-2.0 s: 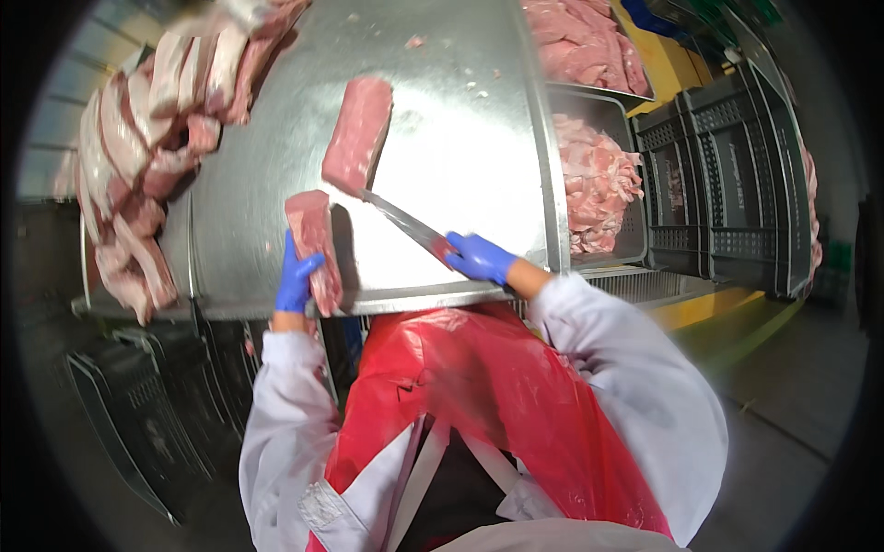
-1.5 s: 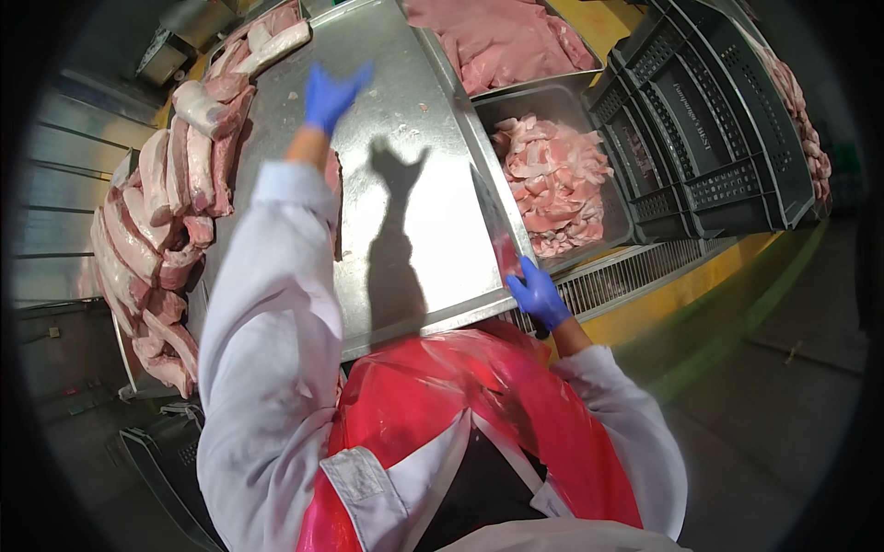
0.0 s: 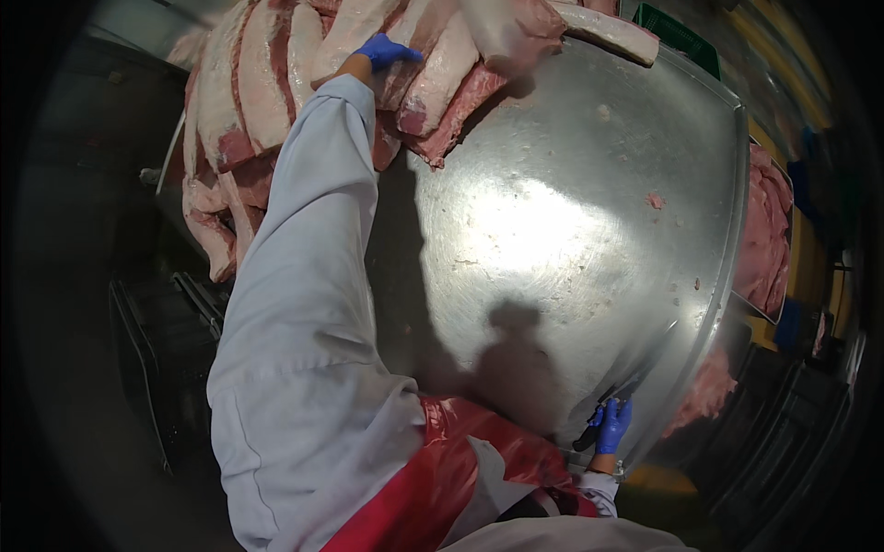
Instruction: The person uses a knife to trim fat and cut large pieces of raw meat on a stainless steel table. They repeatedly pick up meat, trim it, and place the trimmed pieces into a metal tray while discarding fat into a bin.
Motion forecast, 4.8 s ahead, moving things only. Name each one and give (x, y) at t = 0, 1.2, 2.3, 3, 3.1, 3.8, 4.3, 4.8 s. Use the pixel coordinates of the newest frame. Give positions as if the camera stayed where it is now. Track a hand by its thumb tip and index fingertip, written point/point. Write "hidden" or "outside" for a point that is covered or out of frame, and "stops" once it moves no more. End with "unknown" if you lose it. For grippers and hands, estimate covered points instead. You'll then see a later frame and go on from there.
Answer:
large butcher knife: (608, 403) (636, 354) (591, 266) (565, 267) (559, 276) (526, 315) (509, 345) (524, 434)
long pork loin: (403, 58) (438, 273) (523, 259) (520, 263) (508, 272) (483, 286) (466, 316) (470, 290)
left hand: (419, 58)/(389, 45) (477, 215)/(460, 169) (578, 219)/(590, 183) (575, 215)/(582, 175) (558, 235)/(568, 189) (527, 231)/(522, 186) (513, 263)/(523, 229) (510, 255)/(504, 210)
right hand: (611, 399)/(614, 394) (606, 387)/(606, 386) (609, 238)/(630, 214) (555, 282)/(581, 257) (549, 296)/(566, 274) (538, 265)/(560, 236) (516, 306)/(540, 271) (515, 480)/(537, 448)

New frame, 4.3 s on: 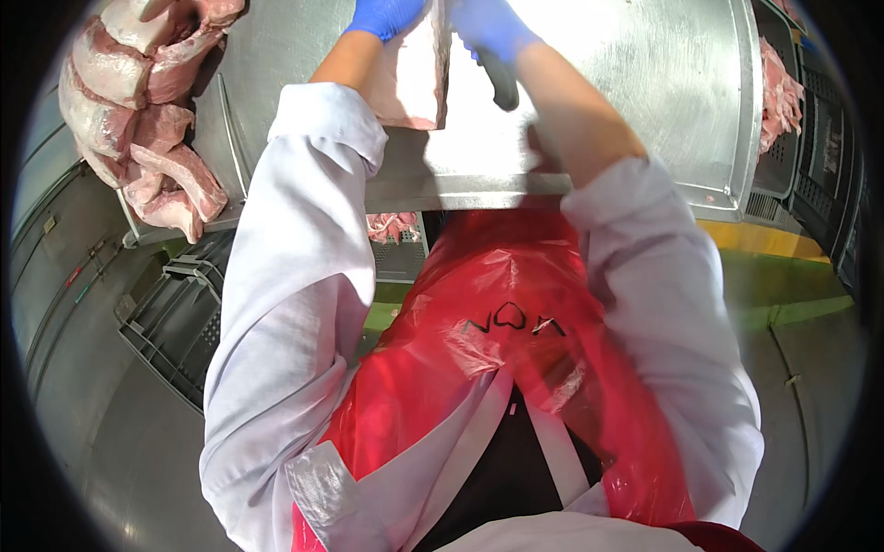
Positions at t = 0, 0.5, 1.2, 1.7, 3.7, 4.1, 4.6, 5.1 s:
large butcher knife: (492, 63) (582, 170) (707, 62) outside (381, 155) (504, 200) (491, 93) (399, 142)
long pork loin: (414, 62) (405, 36) (459, 35) (460, 28) (430, 61) stops
long thin strip of meat: hidden hidden hidden hidden (226, 417) (338, 257) hidden hidden
left hand: outside outside outside outside (170, 503)/(156, 489) (260, 314)/(248, 314) (420, 121)/(405, 116) (396, 125)/(402, 129)
right hand: (461, 9)/outside (605, 250)/(612, 185) (715, 117)/(730, 69) outside (434, 169)/(389, 130) (554, 239)/(520, 184) (514, 148)/(517, 75) (424, 181)/(416, 120)

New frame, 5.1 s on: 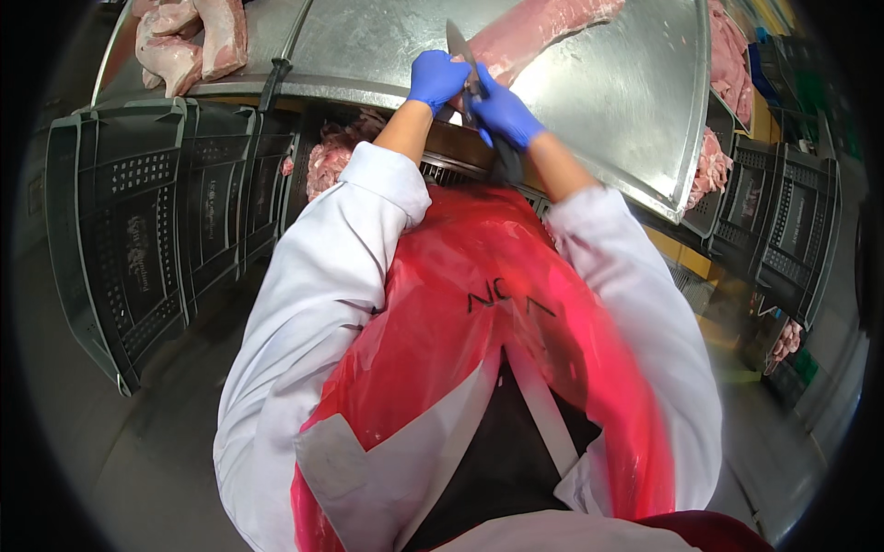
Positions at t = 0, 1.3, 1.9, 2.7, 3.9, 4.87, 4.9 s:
large butcher knife: (467, 69) outside outside outside (611, 56) (499, 39) (502, 40)
long pork loin: (525, 34) (505, 11) (521, 29) (533, 28) (541, 26) stops
small fatty meat trimming: hidden hidden hidden hidden (508, 73) (467, 72) (471, 72)
left hand: (466, 61)/(458, 72) (419, 29)/(399, 1) (489, 15)/(495, 18) (506, 13)/(506, 16) (471, 53)/(456, 49) (515, 78)/(517, 82) (518, 79)/(520, 82)
right hand: (474, 101)/(482, 65) outside (556, 16)/outside (553, 42)/(529, 5) (644, 100)/(631, 57) (540, 77)/(530, 38) (533, 69)/(524, 33)

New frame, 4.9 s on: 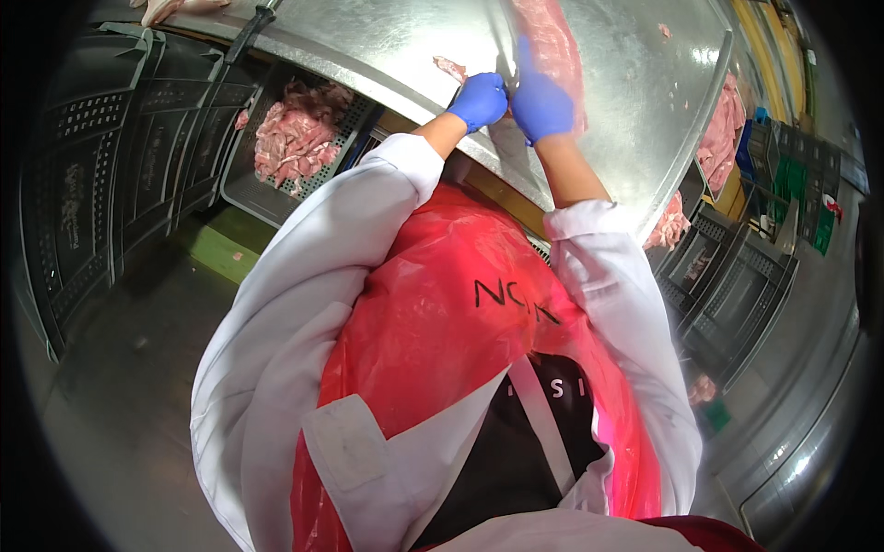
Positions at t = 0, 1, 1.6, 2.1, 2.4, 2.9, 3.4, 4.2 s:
large butcher knife: (503, 50) (560, 185) (612, 246) (631, 252) (625, 249) (635, 234) (636, 231) (640, 215)
long pork loin: (554, 52) (554, 52) (554, 52) (566, 71) hidden hidden hidden hidden
small fatty meat trimming: (457, 72) (539, 105) hidden hidden hidden hidden hidden hidden
fat-covered pork loin: hidden hidden hidden hidden (556, 111) (579, 94) (578, 79) (560, 53)
left hand: (505, 93)/(505, 96) (586, 42)/(589, 32) (583, 120)/(617, 118) (544, 101)/(555, 76) (602, 61)/(616, 46) (571, 95)/(590, 82) (602, 133)/(607, 125) (600, 93)/(611, 89)
right hand: (524, 88)/(529, 49) (574, 236)/(582, 195) (589, 283)/(613, 264) (604, 287)/(628, 272) (600, 277)/(622, 267) (611, 257)/(634, 246) (615, 255)/(636, 243) (623, 235)/(645, 217)

